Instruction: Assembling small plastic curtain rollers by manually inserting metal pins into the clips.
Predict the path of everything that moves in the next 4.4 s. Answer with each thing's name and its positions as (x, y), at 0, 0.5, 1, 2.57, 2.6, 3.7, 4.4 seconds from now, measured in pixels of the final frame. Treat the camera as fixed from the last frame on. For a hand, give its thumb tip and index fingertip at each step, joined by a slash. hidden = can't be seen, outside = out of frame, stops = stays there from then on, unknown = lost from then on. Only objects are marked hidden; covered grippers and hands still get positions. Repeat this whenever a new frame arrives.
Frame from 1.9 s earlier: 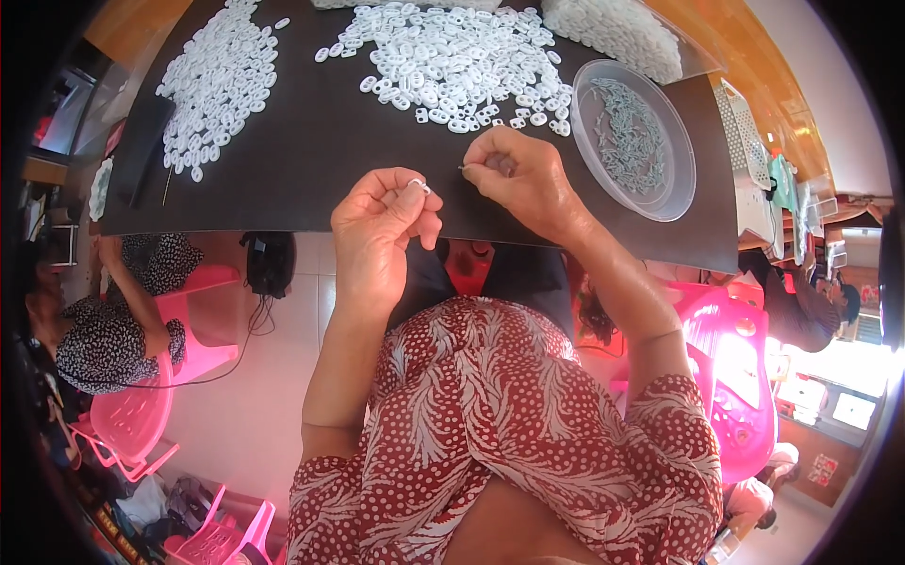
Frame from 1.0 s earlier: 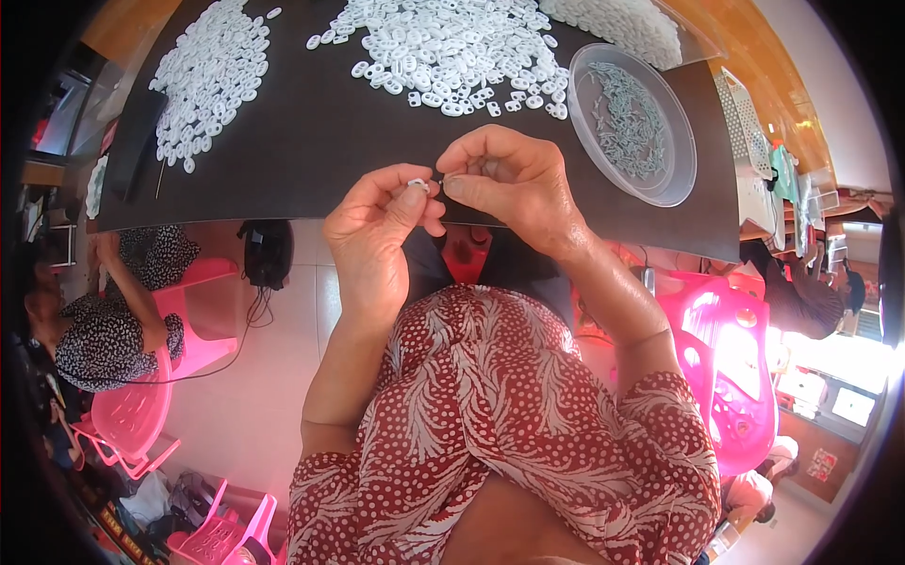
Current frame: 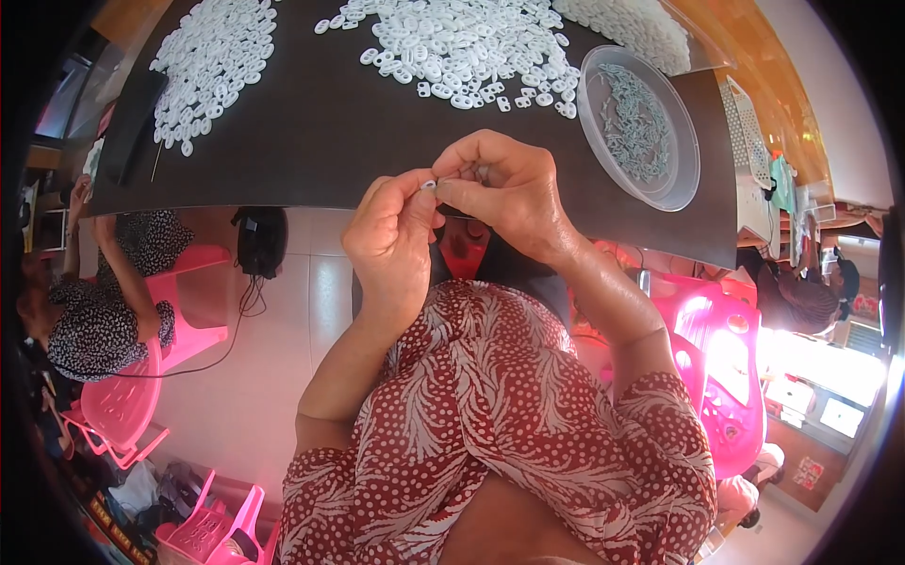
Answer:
small white plastic roller clip: (428, 185) (417, 177) (413, 169) (419, 169) (419, 169) (436, 179) (435, 178)
small metal pin: (437, 184) (425, 178) (427, 166) (429, 166) (430, 167) hidden hidden
left hand: (428, 189)/(435, 177) (415, 181)/(419, 166) (413, 171)/(416, 158) (414, 169)/(420, 155) (415, 170)/(420, 155) (440, 184)/(440, 164) (440, 179)/(435, 154)
right hand: (445, 189)/(443, 174) (438, 182)/(439, 173) (454, 147)/(455, 141) (451, 161)/(442, 147) (454, 161)/(444, 145) (459, 175)/(456, 163) (459, 192)/(453, 168)

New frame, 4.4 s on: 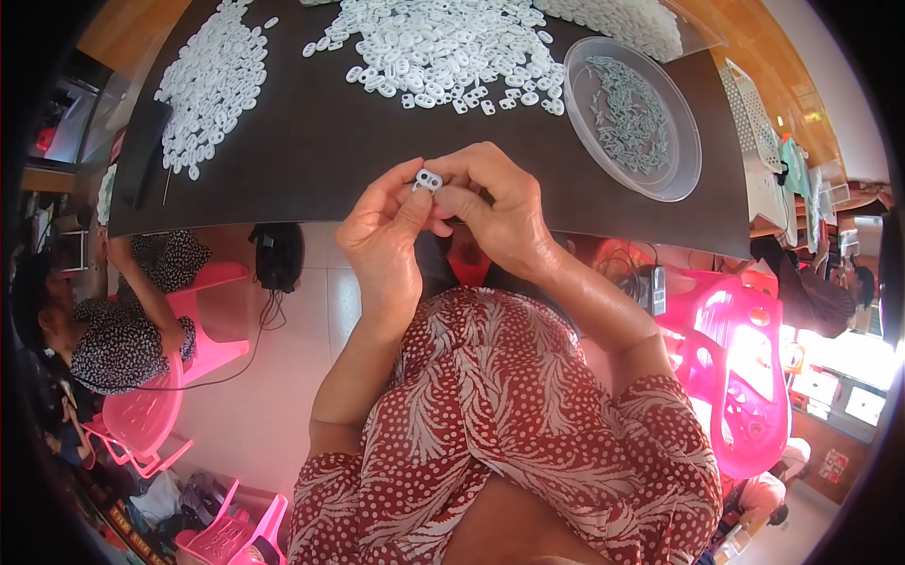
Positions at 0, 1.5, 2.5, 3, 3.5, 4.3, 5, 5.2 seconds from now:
small white plastic roller clip: (421, 186) (427, 206) (419, 213) (418, 197) hidden hidden hidden hidden
white oval two-hole plastic piece: (428, 178) (425, 196) (417, 208) (419, 191) hidden hidden hidden hidden
left hand: (425, 187)/(421, 163) (409, 209)/(410, 185) (397, 221)/(404, 198) (394, 198)/(400, 174) (415, 117)/(429, 101) (391, 112)/(390, 116) (390, 126)/(383, 118) (384, 135)/(381, 119)
right hand: (447, 198)/(438, 175) (434, 217)/(433, 176) (418, 222)/(428, 193) (426, 198)/(434, 173) outside (627, 27)/(626, 18) (583, 107)/(590, 106) (596, 104)/(600, 106)

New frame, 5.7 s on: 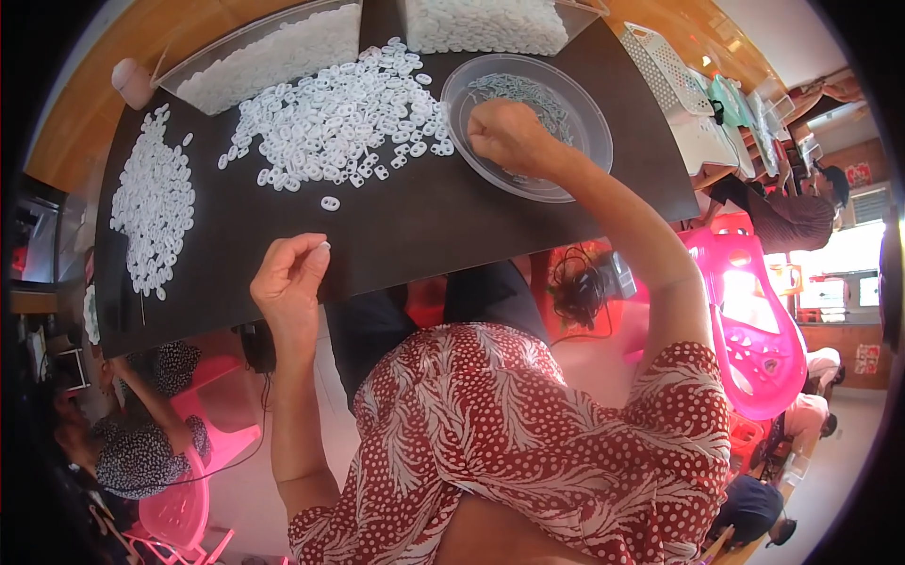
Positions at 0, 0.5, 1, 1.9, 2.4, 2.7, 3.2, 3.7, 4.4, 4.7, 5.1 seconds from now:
small white plastic roller clip: (327, 244) hidden hidden (341, 227) (346, 229) (349, 230) (341, 239) (349, 248) (338, 248) (341, 256) (333, 257)
small metal pin: hidden (367, 205) (357, 207) (346, 211) (340, 213) (344, 217) (340, 227) (344, 232) (348, 244) (348, 249) (345, 254)
small metal pin: hidden hidden hidden hidden hidden (348, 213) (358, 186) (351, 191) stops
left hand: (322, 248)/(320, 240) (365, 213)/(363, 200) (355, 208)/(353, 204) (331, 215)/(336, 223) (335, 219)/(334, 221) (338, 214)/(339, 223) (330, 223)/(334, 231) (338, 234)/(342, 238) (336, 251)/(334, 232) (337, 254)/(342, 244) (329, 257)/(334, 246)
right hand: (478, 140)/(485, 134) (379, 207)/(381, 208) (365, 216)/(369, 212) (352, 216)/(334, 203) (346, 212)/(341, 189) (351, 215)/(347, 190) (368, 180)/(359, 160) (356, 237)/(352, 228) (359, 248)/(359, 245) stops

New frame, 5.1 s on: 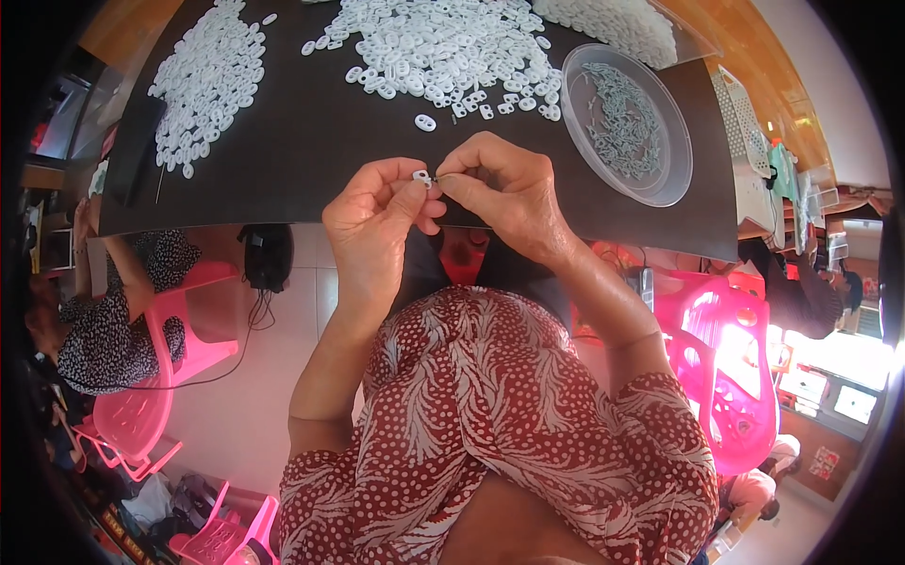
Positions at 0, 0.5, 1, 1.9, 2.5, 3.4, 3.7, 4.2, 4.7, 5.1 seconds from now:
white oval two-hole plastic piece: (424, 123) (424, 123) (424, 123) (424, 123) (422, 144) (420, 170) (422, 172) (434, 175) (438, 167) (432, 174)
small white plastic roller clip: (421, 178) (421, 180) (413, 180) (389, 175) (389, 173) (399, 175) (401, 178) (401, 179) (411, 186) (411, 189)
small metal pin: (434, 179) (431, 178) (421, 181) (402, 174) (401, 168) (409, 171) (411, 175) (411, 172) (422, 180) (421, 184)
left hand: (419, 176)/(424, 167) (420, 183)/(423, 169) (410, 183)/(413, 171) (387, 180)/(389, 156) (387, 175)/(391, 159) (395, 175)/(399, 161) (400, 181)/(403, 163) (399, 182)/(399, 165) (408, 188)/(409, 170) (412, 193)/(410, 173)
right hand: (447, 183)/(449, 179) (442, 184)/(445, 182) (435, 183)/(434, 182) (435, 131)/(435, 121) (435, 140)/(427, 135) (433, 171)/(419, 156) (434, 170)/(421, 156) (441, 179)/(435, 158) (448, 168)/(439, 145) (441, 174)/(435, 152)

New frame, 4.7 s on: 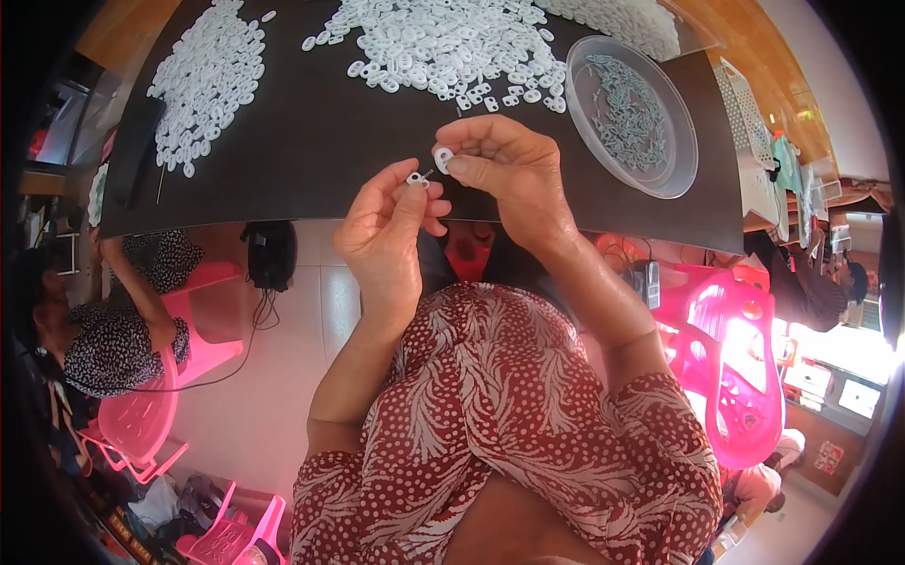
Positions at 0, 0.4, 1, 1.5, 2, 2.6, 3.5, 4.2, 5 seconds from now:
white oval two-hole plastic piece: (444, 160) (437, 167) (426, 173) (432, 173) (434, 172) (439, 178) (437, 188) (435, 199) hidden
small white plastic roller clip: (417, 179) (417, 183) (418, 181) (425, 183) (435, 184) (438, 191) (438, 199) (434, 205) hidden
left hand: (414, 182)/(414, 163) (418, 186)/(416, 166) (421, 187)/(418, 161) (429, 183)/(431, 155) (422, 176)/(427, 155) (421, 185)/(426, 161) (411, 199)/(419, 178) (411, 212)/(418, 195) (459, 120)/(441, 117)
right hand: (454, 161)/(445, 138) (448, 167)/(441, 145) (441, 173)/(434, 152) (448, 174)/(443, 151) (450, 192)/(448, 163) (449, 201)/(449, 169) (439, 211)/(446, 175) (434, 215)/(444, 193) outside

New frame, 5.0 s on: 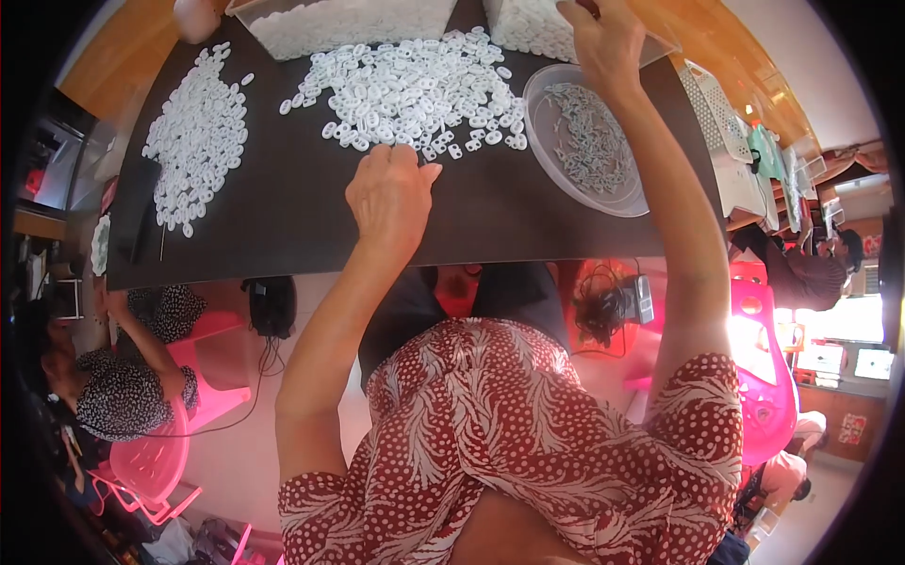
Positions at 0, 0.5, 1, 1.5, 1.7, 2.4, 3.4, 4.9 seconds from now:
small metal pin: hidden hidden hidden hidden hidden hidden (434, 209) (406, 225)
small white plastic roller clip: hidden hidden hidden hidden hidden hidden (421, 211) (397, 225)
left hand: (427, 169)/(411, 169) (413, 164)/(410, 164) (416, 169)/(409, 172) (439, 186)/(442, 194) (423, 162)/(431, 151) (419, 175)/(416, 164) (424, 214)/(428, 203) (397, 225)/(404, 216)
right hand: (564, 6)/outside outside (485, 90)/(467, 78) (460, 195)/(461, 188) (478, 196)/(482, 191) (479, 213)/(483, 208) (447, 207)/(444, 206) (417, 224)/(417, 223)

